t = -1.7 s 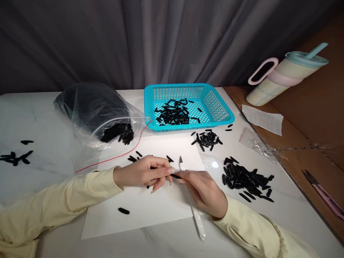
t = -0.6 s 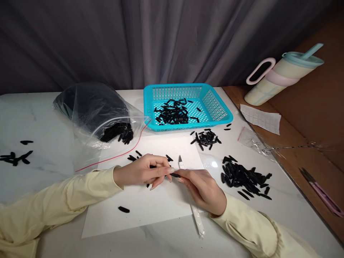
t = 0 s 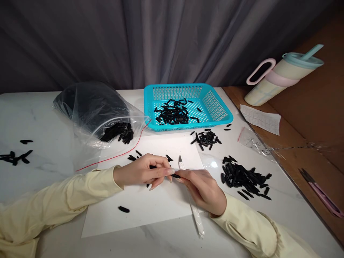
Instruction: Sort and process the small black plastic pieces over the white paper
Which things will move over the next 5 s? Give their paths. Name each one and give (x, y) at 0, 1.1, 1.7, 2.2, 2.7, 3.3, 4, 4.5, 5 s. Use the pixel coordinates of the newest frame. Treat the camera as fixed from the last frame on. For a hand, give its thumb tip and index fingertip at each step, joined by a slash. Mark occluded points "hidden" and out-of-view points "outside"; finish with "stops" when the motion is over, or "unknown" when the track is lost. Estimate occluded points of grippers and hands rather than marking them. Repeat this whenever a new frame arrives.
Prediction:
small black plastic piece: (176, 176) (178, 173) (177, 175) (178, 170) (177, 170) (177, 170) (178, 169) (177, 174) (177, 176)
handful of black plastic pieces: (153, 167) (152, 166) (151, 167) (152, 166) (151, 163) (150, 162) (154, 170) (154, 173) (156, 178)
left hand: (173, 170)/(165, 180) (173, 174)/(177, 175) (172, 174)/(176, 177) (173, 169)/(174, 173) (172, 165)/(174, 171) (170, 166)/(173, 170) (176, 175)/(181, 176) (176, 179)/(174, 181) (177, 190)/(172, 187)
right hand: (183, 178)/(175, 178) (184, 176)/(179, 176) (184, 178)/(178, 177) (184, 175)/(178, 171) (183, 176)/(177, 172) (182, 175)/(178, 171) (177, 177)/(177, 181) (184, 169)/(183, 178) (184, 172)/(186, 187)

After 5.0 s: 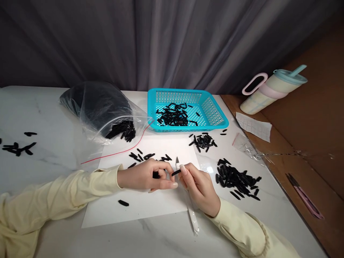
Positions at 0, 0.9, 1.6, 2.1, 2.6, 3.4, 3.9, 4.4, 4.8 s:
handful of black plastic pieces: (156, 174) (157, 181) (146, 164) (142, 164) (146, 164) (152, 165) (149, 164) (143, 155) (152, 167)
left hand: (176, 185)/(171, 183) (170, 167)/(166, 184) (160, 146)/(157, 154) (155, 147)/(151, 149) (149, 137)/(139, 141) (170, 164)/(163, 171) (166, 152)/(161, 163) (158, 141)/(149, 154) (170, 155)/(167, 162)
right hand: (182, 169)/(183, 183) (182, 171)/(180, 183) (166, 186)/(167, 186) (147, 172)/(138, 160) (126, 158)/(133, 163) (173, 169)/(174, 168) (174, 169)/(175, 170) (181, 162)/(180, 163) (182, 162)/(179, 162)

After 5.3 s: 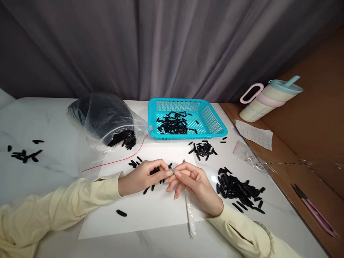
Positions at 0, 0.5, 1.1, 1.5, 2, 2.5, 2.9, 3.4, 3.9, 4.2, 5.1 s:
small black plastic piece: (173, 171) (169, 173) (168, 168) (169, 167) (179, 170) (173, 178) (173, 176) (172, 175) (172, 173) (173, 171) (178, 164)
left hand: (171, 171)/(166, 178) (168, 166)/(161, 176) (169, 168)/(164, 173) (167, 161)/(158, 173) (170, 169)/(165, 179) (172, 170)/(165, 180) (173, 173)/(165, 179) (172, 168)/(165, 176) (171, 169)/(165, 173) (171, 169)/(166, 176) (171, 169)/(169, 170)
right hand: (176, 171)/(174, 174) (174, 173)/(170, 175) (169, 181)/(169, 170) (173, 176)/(169, 167) (177, 170)/(181, 170) (171, 181)/(181, 181) (172, 180)/(180, 181) (178, 174)/(178, 183) (176, 174)/(179, 179) (178, 173)/(179, 177) (184, 165)/(185, 168)

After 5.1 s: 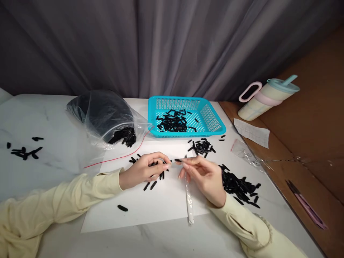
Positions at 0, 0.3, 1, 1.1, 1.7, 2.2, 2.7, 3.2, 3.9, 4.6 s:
handful of black plastic pieces: (153, 164) (155, 167) (156, 176) (157, 176) (157, 173) (154, 172) (151, 171) stops
left hand: (171, 165)/(169, 167) (171, 172)/(170, 162) (169, 190)/(174, 167) (169, 192)/(175, 170) (171, 184)/(175, 167) (168, 179)/(173, 163) (165, 174)/(169, 158) (165, 175)/(172, 162) (164, 176)/(172, 164) (166, 172)/(171, 165)
right hand: (185, 162)/(185, 164) (192, 125)/(186, 116) (168, 177)/(160, 177) (167, 178)/(161, 179) (170, 171)/(172, 174) (173, 170)/(173, 169) (173, 169)/(175, 171) stops

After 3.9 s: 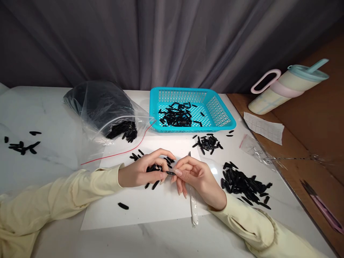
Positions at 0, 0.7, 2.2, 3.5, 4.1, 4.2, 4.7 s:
white-handled craft knife: (192, 192) (192, 192) (192, 192) (192, 192) (190, 188) (185, 188) (187, 187)
small black plastic piece: (170, 173) (171, 172) (169, 172) (169, 167) (168, 161) stops
left hand: (167, 174)/(175, 162) (168, 170)/(174, 163) (167, 170)/(173, 161) (173, 163)/(173, 169) (169, 157)/(172, 166) (168, 157)/(172, 166) (170, 157)/(172, 170)
right hand: (175, 169)/(177, 171) (177, 169)/(177, 170) (173, 175)/(176, 170) (175, 180)/(173, 175) (198, 170)/(188, 163) (202, 169)/(193, 165) (197, 167)/(190, 169)

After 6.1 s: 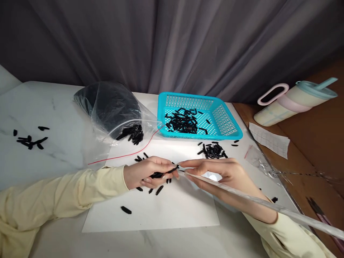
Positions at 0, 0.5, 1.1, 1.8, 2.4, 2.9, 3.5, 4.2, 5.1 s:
white-handled craft knife: (245, 197) (241, 196) (242, 193) (245, 175) (241, 165) (240, 168) (207, 213) (222, 226) outside
small black plastic piece: (173, 169) (172, 165) (175, 167) (176, 170) (176, 170) (176, 169) (177, 169) (189, 168) (208, 178)
handful of black plastic pieces: (156, 175) (157, 171) (157, 172) (157, 174) (156, 174) (156, 174) (157, 174) (159, 184) (164, 196)
left hand: (175, 165)/(175, 177) (174, 162)/(168, 172) (176, 165)/(169, 174) (175, 169)/(174, 182) (175, 169)/(175, 181) (176, 168)/(174, 180) (178, 166)/(160, 175) (187, 171)/(176, 187) (205, 181)/(209, 207)
right hand: (192, 174)/(191, 182) (188, 173)/(192, 184) (191, 173)/(196, 183) (189, 172)/(199, 181) (189, 171)/(197, 179) (188, 171)/(191, 178) (185, 179)/(177, 180) (209, 196)/(189, 185) (226, 208)/(210, 194)

